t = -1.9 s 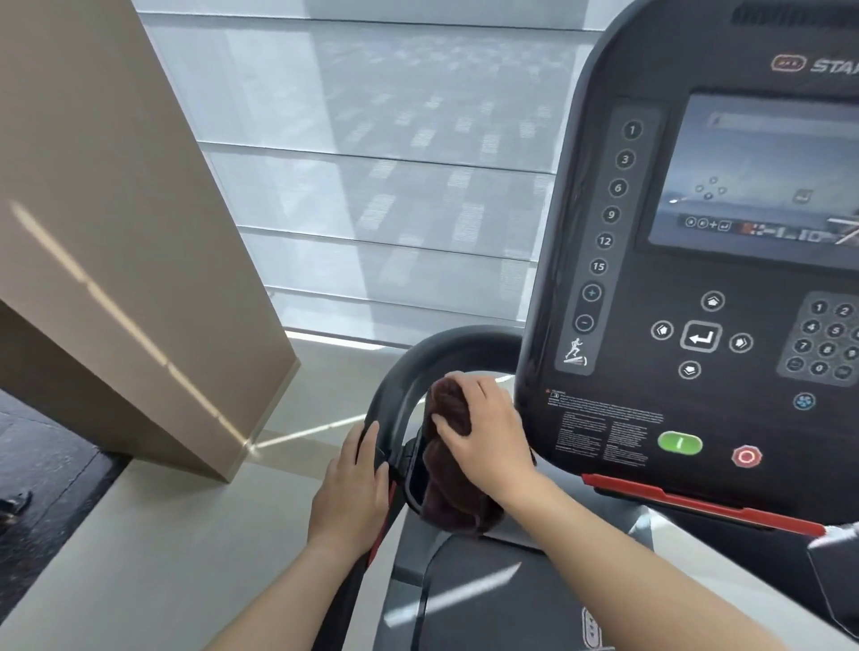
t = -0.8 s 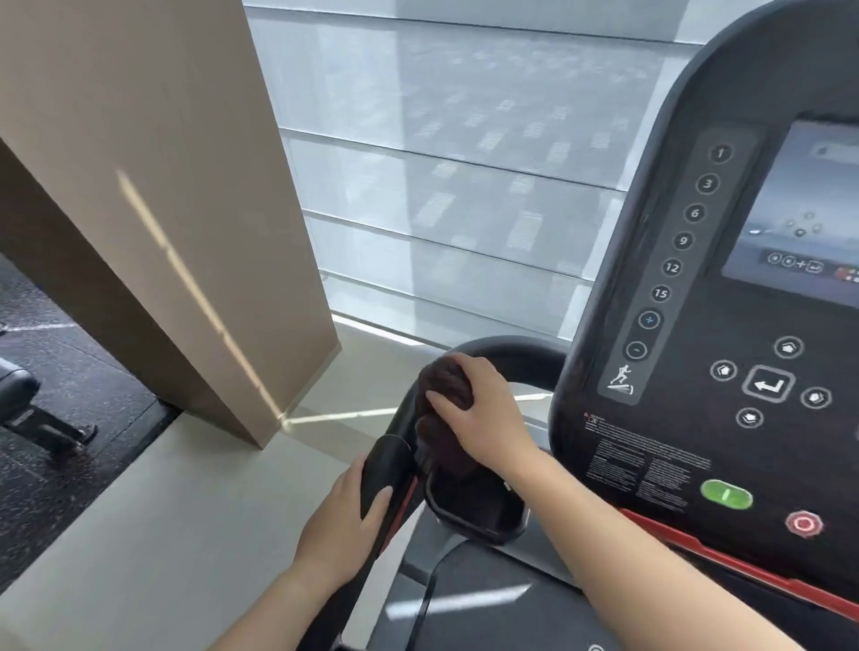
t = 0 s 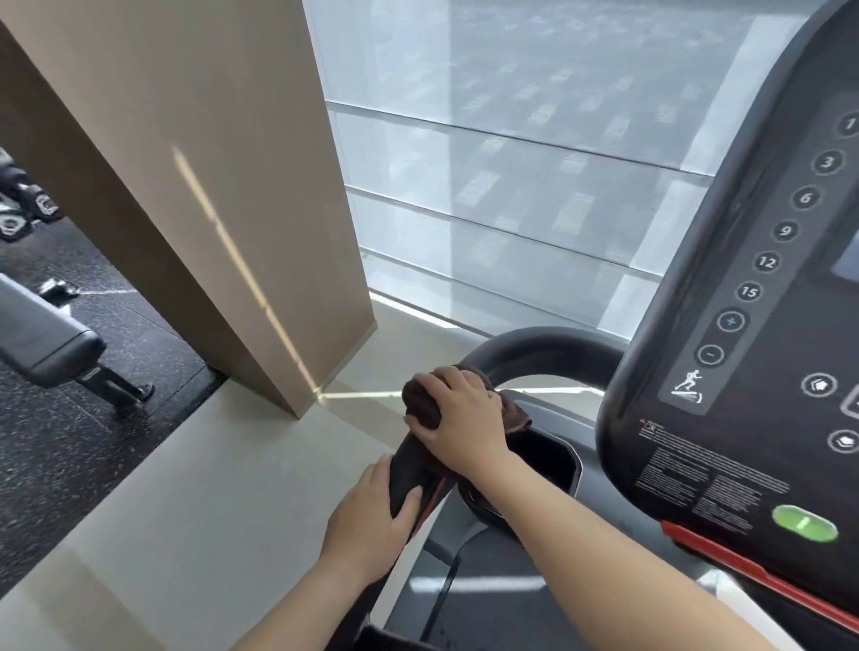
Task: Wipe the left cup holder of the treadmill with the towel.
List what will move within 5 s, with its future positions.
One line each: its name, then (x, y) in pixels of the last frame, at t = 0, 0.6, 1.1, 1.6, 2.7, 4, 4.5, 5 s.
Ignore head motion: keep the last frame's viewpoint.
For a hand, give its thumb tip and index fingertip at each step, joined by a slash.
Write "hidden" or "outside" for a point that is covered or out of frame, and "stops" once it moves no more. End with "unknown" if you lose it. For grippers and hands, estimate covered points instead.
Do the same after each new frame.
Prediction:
dark brown towel: (456, 413) (398, 497) outside outside outside outside outside outside
left hand: (416, 482)/(406, 458) outside/(307, 572) outside outside outside outside outside outside
right hand: (408, 412)/(414, 377) (344, 490)/(358, 449) outside/(258, 619) outside/(260, 621) outside outside outside outside

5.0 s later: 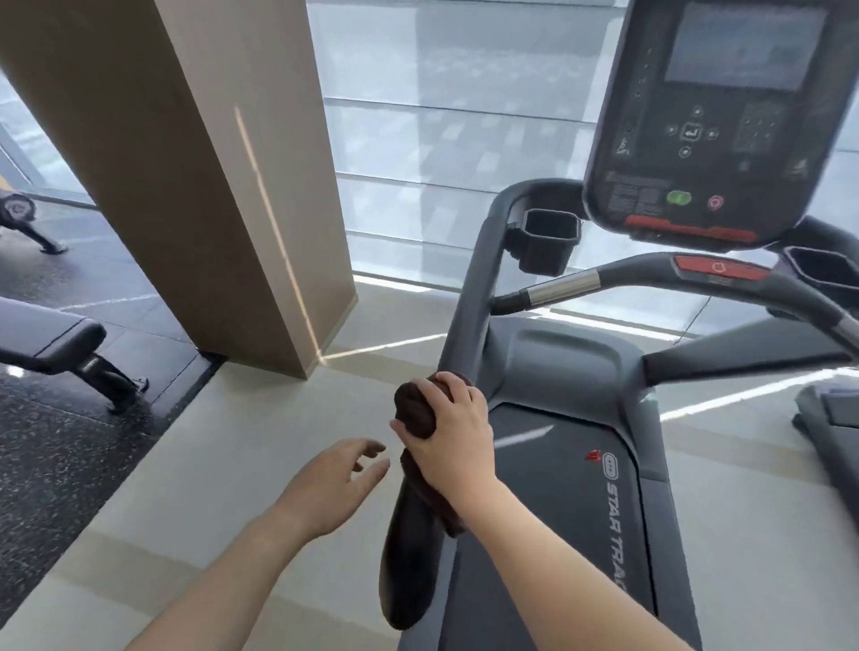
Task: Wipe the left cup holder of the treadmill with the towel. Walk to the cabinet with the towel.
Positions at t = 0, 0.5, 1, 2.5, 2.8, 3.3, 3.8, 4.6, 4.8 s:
dark brown towel: (425, 443) (403, 511) (391, 530) (411, 503) outside hidden hidden hidden hidden
left hand: (390, 458)/(388, 444) (369, 435)/(382, 425) (446, 437)/(475, 434) (460, 412)/(470, 425) (400, 521)/(434, 520) unknown
right hand: (393, 418)/(412, 380) (376, 485)/(413, 448) (389, 481)/(431, 469) (393, 483)/(404, 455) (353, 612)/(381, 647) unknown

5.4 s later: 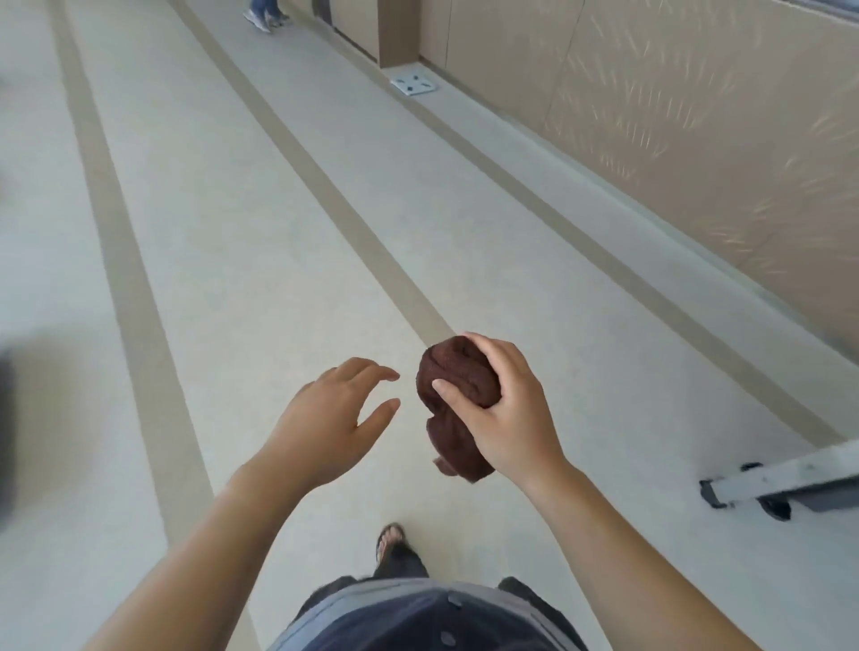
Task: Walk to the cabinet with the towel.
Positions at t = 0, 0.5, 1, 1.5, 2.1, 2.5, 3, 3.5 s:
dark brown towel: (458, 401) (495, 153) (411, 51) outside outside outside outside outside
left hand: (394, 401)/(399, 376) (459, 146)/(461, 147) (384, 52)/(383, 55) outside outside outside outside outside
right hand: (436, 386)/(455, 340) (485, 140)/(499, 127) (401, 43)/(406, 34) outside outside outside outside outside

